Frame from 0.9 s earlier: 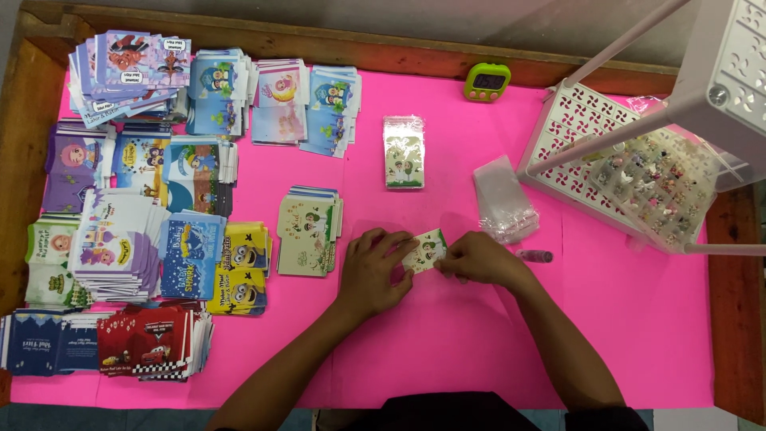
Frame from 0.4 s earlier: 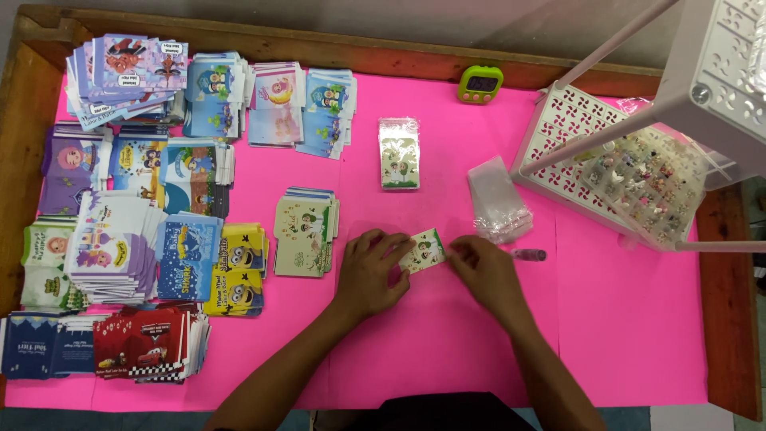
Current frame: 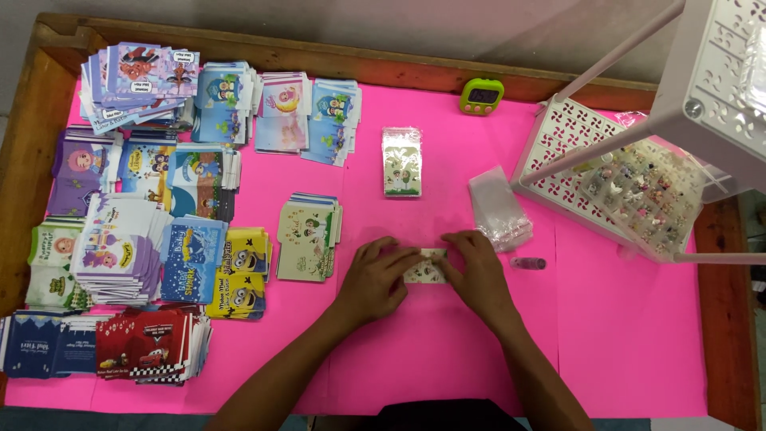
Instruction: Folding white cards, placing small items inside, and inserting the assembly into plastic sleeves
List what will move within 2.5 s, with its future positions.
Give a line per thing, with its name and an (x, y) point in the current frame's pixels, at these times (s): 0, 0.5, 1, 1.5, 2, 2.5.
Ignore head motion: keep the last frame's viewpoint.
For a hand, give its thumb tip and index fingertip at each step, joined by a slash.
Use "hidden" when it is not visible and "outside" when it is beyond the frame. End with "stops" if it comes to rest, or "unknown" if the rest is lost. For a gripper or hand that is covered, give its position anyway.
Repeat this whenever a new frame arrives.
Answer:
folded white and green printed card envelope: (425, 266) (428, 267) (425, 255) (422, 251) (420, 283) (414, 270)
left hand: (400, 282)/(419, 256) (402, 255)/(405, 233) (411, 263)/(401, 235) (414, 260)/(404, 236) (418, 262)/(417, 254) (399, 249)/(399, 253)
right hand: (439, 260)/(442, 239) (430, 273)/(436, 250) (427, 260)/(431, 254) (429, 259)/(434, 259) (422, 269)/(418, 265) (441, 257)/(438, 257)

